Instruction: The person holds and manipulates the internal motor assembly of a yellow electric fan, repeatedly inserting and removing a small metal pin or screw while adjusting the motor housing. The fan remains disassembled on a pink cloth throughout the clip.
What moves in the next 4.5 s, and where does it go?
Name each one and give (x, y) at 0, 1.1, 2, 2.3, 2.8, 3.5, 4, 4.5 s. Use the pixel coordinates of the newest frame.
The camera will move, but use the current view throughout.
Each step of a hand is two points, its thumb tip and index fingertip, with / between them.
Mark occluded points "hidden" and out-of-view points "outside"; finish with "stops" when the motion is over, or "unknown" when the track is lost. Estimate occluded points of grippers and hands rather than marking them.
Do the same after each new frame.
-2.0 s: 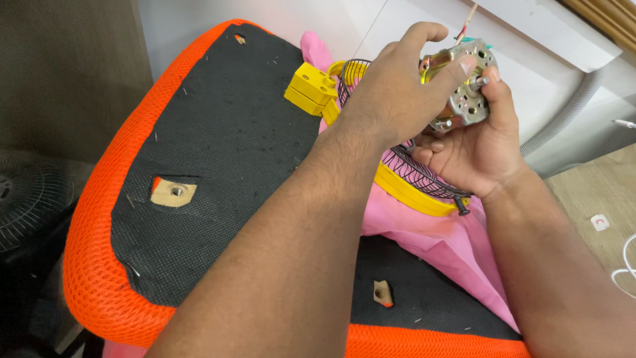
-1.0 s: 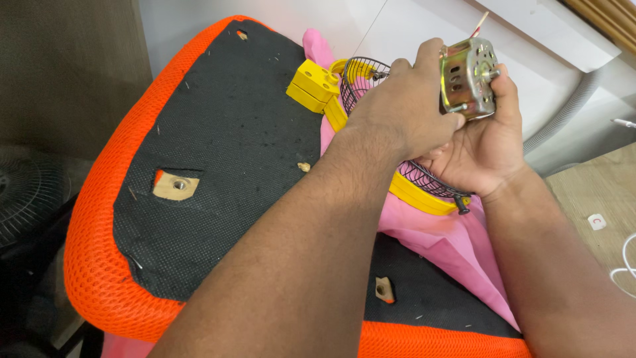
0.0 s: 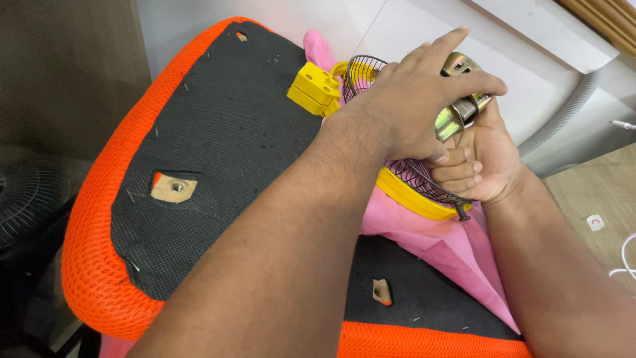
metal fan motor: (460, 94) (424, 96) (422, 95) (423, 96) (424, 95) (433, 110) stops
left hand: (438, 155)/(500, 86) (427, 130)/(434, 62) (417, 126)/(427, 65) (414, 119)/(428, 70) (416, 125)/(433, 72) (419, 130)/(449, 88) (423, 129)/(446, 90) (426, 135)/(451, 90)
right hand: (492, 79)/(448, 154) (450, 100)/(446, 85) (442, 91)/(437, 77) (444, 92)/(439, 79) (450, 74)/(438, 82) (474, 78)/(463, 87) (471, 84)/(461, 85) (472, 85)/(463, 86)

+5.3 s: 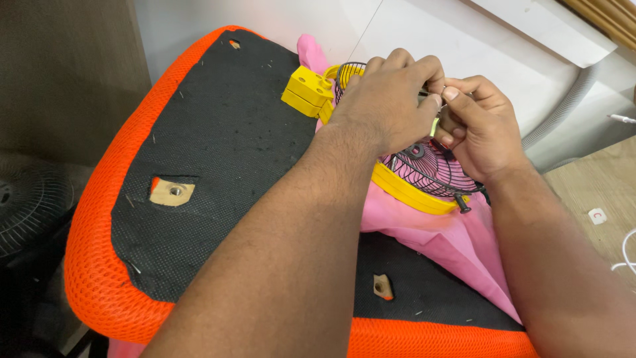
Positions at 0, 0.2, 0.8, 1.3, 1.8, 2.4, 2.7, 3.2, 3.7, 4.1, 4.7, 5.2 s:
metal fan motor: (433, 115) (433, 116) (418, 102) (420, 104) (419, 104) (422, 97) stops
left hand: (437, 103)/(432, 89) (436, 105)/(430, 87) (416, 85)/(425, 71) (415, 88)/(429, 71) (419, 160)/(420, 70) (414, 131)/(398, 72) (406, 124)/(397, 80) (420, 119)/(408, 72) (423, 113)/(418, 81) (420, 111)/(417, 83) (425, 127)/(414, 87) (425, 120)/(413, 90)
right hand: (451, 91)/(448, 90) (454, 89)/(449, 92) (433, 103)/(421, 71) (448, 86)/(431, 80) (441, 94)/(446, 101) (443, 102)/(454, 111) (441, 104)/(456, 114) (440, 104)/(446, 113) (441, 106)/(442, 111) (449, 97)/(444, 103) (442, 101)/(441, 106) (440, 100)/(435, 106)

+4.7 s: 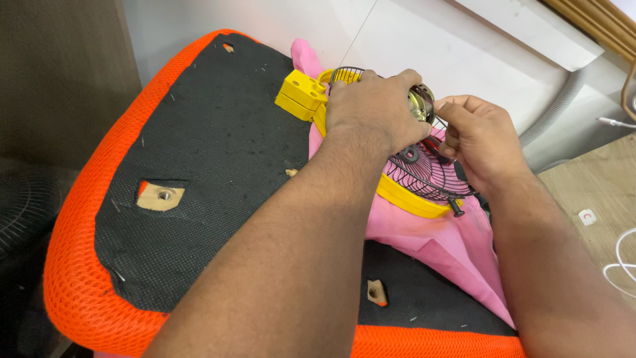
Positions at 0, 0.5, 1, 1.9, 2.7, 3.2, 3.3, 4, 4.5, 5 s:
left hand: (422, 134)/(411, 92) (422, 126)/(411, 94) (423, 123)/(409, 90) (424, 110)/(410, 88) (422, 111)/(412, 87) (422, 110)/(414, 82) (421, 109)/(414, 79) (416, 106)/(418, 92) (427, 116)/(417, 108) (411, 109)/(412, 115)
right hand: (440, 106)/(438, 112) (438, 105)/(433, 111) (436, 106)/(434, 112) (445, 102)/(447, 113) (454, 109)/(452, 111) (464, 115)/(469, 104) (462, 113)/(469, 104) (449, 104)/(470, 98) (435, 110)/(454, 96) (448, 105)/(460, 96)

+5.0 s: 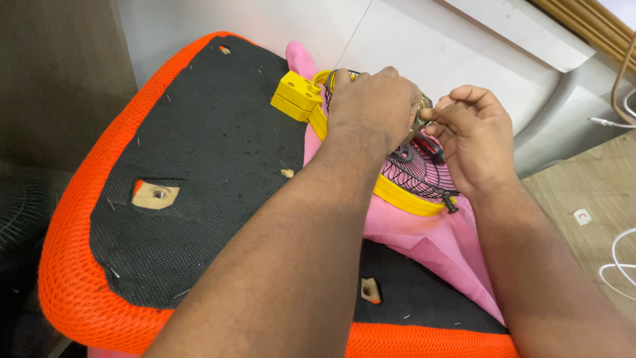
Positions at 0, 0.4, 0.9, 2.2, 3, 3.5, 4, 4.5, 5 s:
metal fan motor: (417, 114) (419, 114) (416, 112) (411, 97) (418, 87) (421, 85) (421, 84) (431, 86) (429, 80)
left hand: (409, 108)/(409, 114) (398, 114)/(399, 108) (405, 125)/(399, 107) (383, 152)/(380, 141) (386, 146)/(383, 140) (391, 140)/(387, 134) (379, 127)/(378, 116) (416, 82)/(410, 79) (419, 87)/(406, 75)
right hand: (445, 104)/(457, 95) (437, 121)/(417, 113) (436, 114)/(437, 111) (436, 104)/(441, 102) (443, 98)/(453, 93) (444, 96)/(454, 90) (438, 96)/(452, 89) (429, 106)/(442, 92) (444, 92)/(440, 87)

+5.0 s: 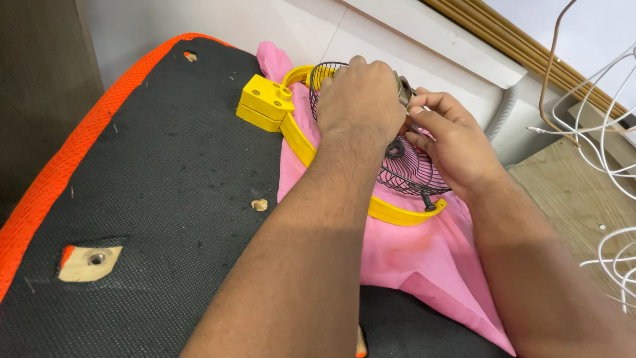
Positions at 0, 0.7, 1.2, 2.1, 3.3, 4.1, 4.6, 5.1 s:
metal fan motor: (401, 94) (393, 96) (391, 100) (387, 96) (388, 100) (384, 97) (380, 97) (377, 97)
left hand: (391, 102)/(378, 89) (379, 87)/(365, 83) (373, 91)/(360, 89) (370, 100)/(364, 103) (377, 105)/(379, 96) (360, 96)/(351, 89) (360, 91)/(350, 90) (356, 87)/(346, 84)
right hand: (416, 107)/(413, 101) (412, 106)/(406, 86) (376, 125)/(391, 79) (381, 119)/(396, 110) (377, 122)/(399, 109) (376, 123)/(394, 101) (374, 124)/(392, 102) (383, 121)/(397, 102)

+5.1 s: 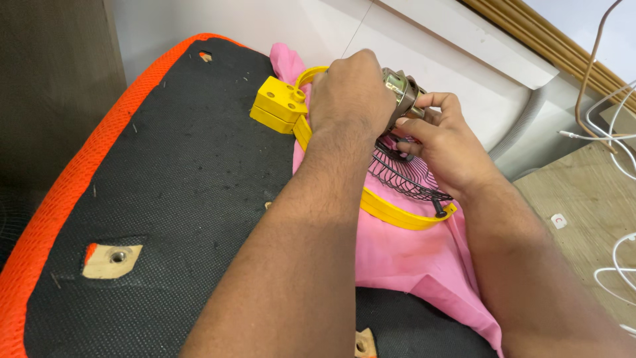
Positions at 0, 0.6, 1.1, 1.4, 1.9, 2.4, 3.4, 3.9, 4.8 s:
left hand: (377, 86)/(367, 84) (357, 128)/(350, 116) (352, 130)/(350, 109) (350, 132)/(347, 109) (352, 137)/(348, 113) (353, 135)/(346, 111) (377, 82)/(371, 82) (372, 84)/(367, 82) (380, 92)/(366, 90)
right hand: (402, 122)/(417, 103) (407, 121)/(420, 105) (406, 122)/(418, 106) (407, 123)/(418, 108) (404, 124)/(417, 107) (405, 124)/(416, 107) (396, 128)/(404, 97) stops

